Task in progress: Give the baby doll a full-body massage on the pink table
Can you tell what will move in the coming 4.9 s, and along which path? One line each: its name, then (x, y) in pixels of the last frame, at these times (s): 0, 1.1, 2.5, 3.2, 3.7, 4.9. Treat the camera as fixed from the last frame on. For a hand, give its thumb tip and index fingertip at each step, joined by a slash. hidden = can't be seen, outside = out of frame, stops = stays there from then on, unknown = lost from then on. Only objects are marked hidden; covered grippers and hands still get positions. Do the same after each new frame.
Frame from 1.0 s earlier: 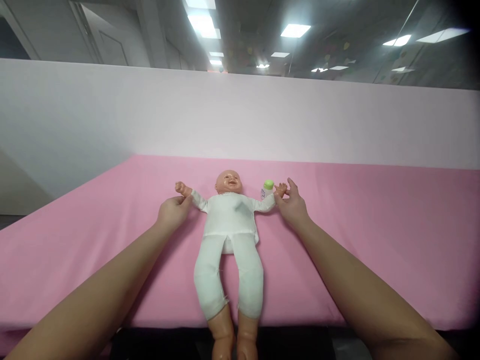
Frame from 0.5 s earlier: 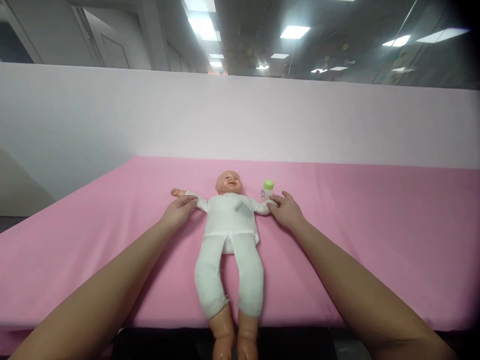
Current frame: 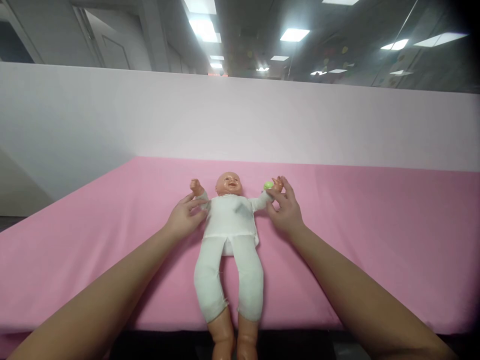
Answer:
left hand: (206, 209)/(207, 202) (208, 212)/(206, 194) (213, 220)/(214, 219) (221, 228)/(226, 209) (222, 228)/(227, 207) (228, 227)/(228, 215)
right hand: (269, 202)/(266, 193) (252, 220)/(244, 200) (253, 221)/(254, 223) (249, 226)/(239, 214) (244, 223)/(239, 213) (245, 212)/(239, 213)

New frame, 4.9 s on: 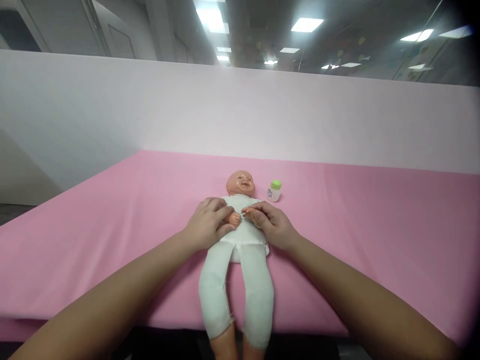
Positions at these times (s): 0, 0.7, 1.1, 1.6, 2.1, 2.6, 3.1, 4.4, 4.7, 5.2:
left hand: (234, 226)/(234, 213) (238, 231)/(239, 221) (237, 231)/(238, 222) (237, 231)/(239, 221) (238, 231)/(241, 218) (235, 223)/(236, 211) (201, 190)/(199, 195) outside/(219, 330) outside/(238, 335) (172, 340)/(169, 304)
right hand: (253, 211)/(247, 212) (249, 213)/(248, 218) (249, 214)/(247, 220) (249, 214)/(247, 219) (252, 212)/(247, 215) (256, 211)/(252, 211) (275, 196)/(276, 198) (276, 197)/(278, 190) (288, 190)/(281, 191) (279, 198)/(272, 191)

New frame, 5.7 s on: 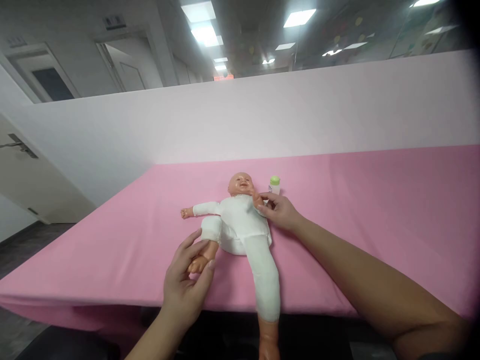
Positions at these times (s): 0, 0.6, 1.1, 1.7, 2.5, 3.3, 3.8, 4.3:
left hand: (210, 261)/(207, 241) (231, 240)/(230, 224) (212, 290)/(214, 271) (212, 294)/(214, 272) (226, 259)/(225, 238) (212, 290)/(217, 265) (238, 237)/(238, 221) (217, 299)/(221, 273)
right hand: (259, 206)/(255, 199) (254, 215)/(247, 206) (286, 185)/(286, 189) (262, 203)/(262, 188) (257, 209)/(255, 199) (272, 196)/(277, 182) (252, 217)/(246, 210) (282, 187)/(285, 183)

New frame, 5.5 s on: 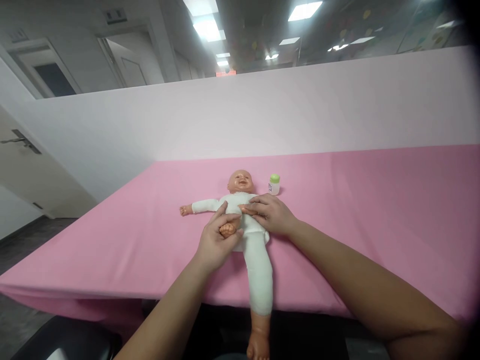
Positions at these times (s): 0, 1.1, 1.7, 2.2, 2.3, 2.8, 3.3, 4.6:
left hand: (241, 231)/(240, 218) (206, 282)/(205, 262) (229, 232)/(228, 219) (202, 282)/(201, 265) (199, 296)/(198, 276) (207, 291)/(208, 272) (233, 239)/(234, 225) (210, 292)/(212, 269)
right hand: (251, 213)/(243, 209) (273, 190)/(281, 177) (249, 217)/(241, 214) (276, 188)/(276, 181) (280, 189)/(283, 183) (279, 188)/(282, 182) (250, 214)/(241, 209) (279, 189)/(292, 179)

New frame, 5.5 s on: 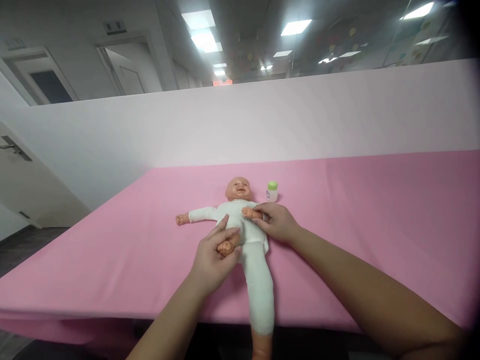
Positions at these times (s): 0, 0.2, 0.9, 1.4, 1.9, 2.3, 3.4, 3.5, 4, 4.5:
baby doll with white cloth body: (241, 244) (240, 243) (245, 245) (254, 242) (247, 247) (243, 243) (242, 243) (243, 244) (236, 244) (235, 244)
left hand: (238, 249)/(239, 231) (219, 294)/(223, 263) (185, 345)/(190, 298) (208, 234)/(208, 224) (189, 196)/(190, 196) (193, 213)/(194, 205) (209, 200)/(207, 198) (213, 200)/(213, 201) (215, 198)/(218, 198) (231, 215)/(233, 197)
right hand: (254, 217)/(253, 212) (277, 195)/(280, 187) (288, 202)/(288, 204) (288, 203)/(290, 205) (290, 202)/(291, 206) (295, 202)/(295, 206) (291, 324)/(278, 296) (286, 336)/(277, 306) (270, 327)/(272, 306) (245, 244)/(243, 224)

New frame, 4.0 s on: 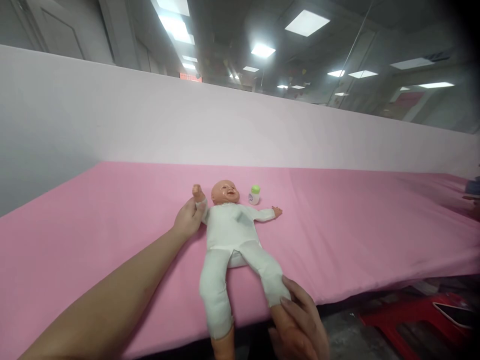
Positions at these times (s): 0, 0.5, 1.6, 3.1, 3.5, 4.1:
left hand: (205, 202)/(205, 202) (222, 219)/(223, 201) (196, 208)/(190, 202) (205, 208)/(202, 208) (199, 206)/(193, 202) (211, 217)/(221, 202)
right hand: (274, 322)/(280, 301) (245, 247)/(242, 227) (277, 344)/(270, 323) (266, 284)/(265, 264) (269, 338)/(261, 314) (263, 310)/(260, 287)

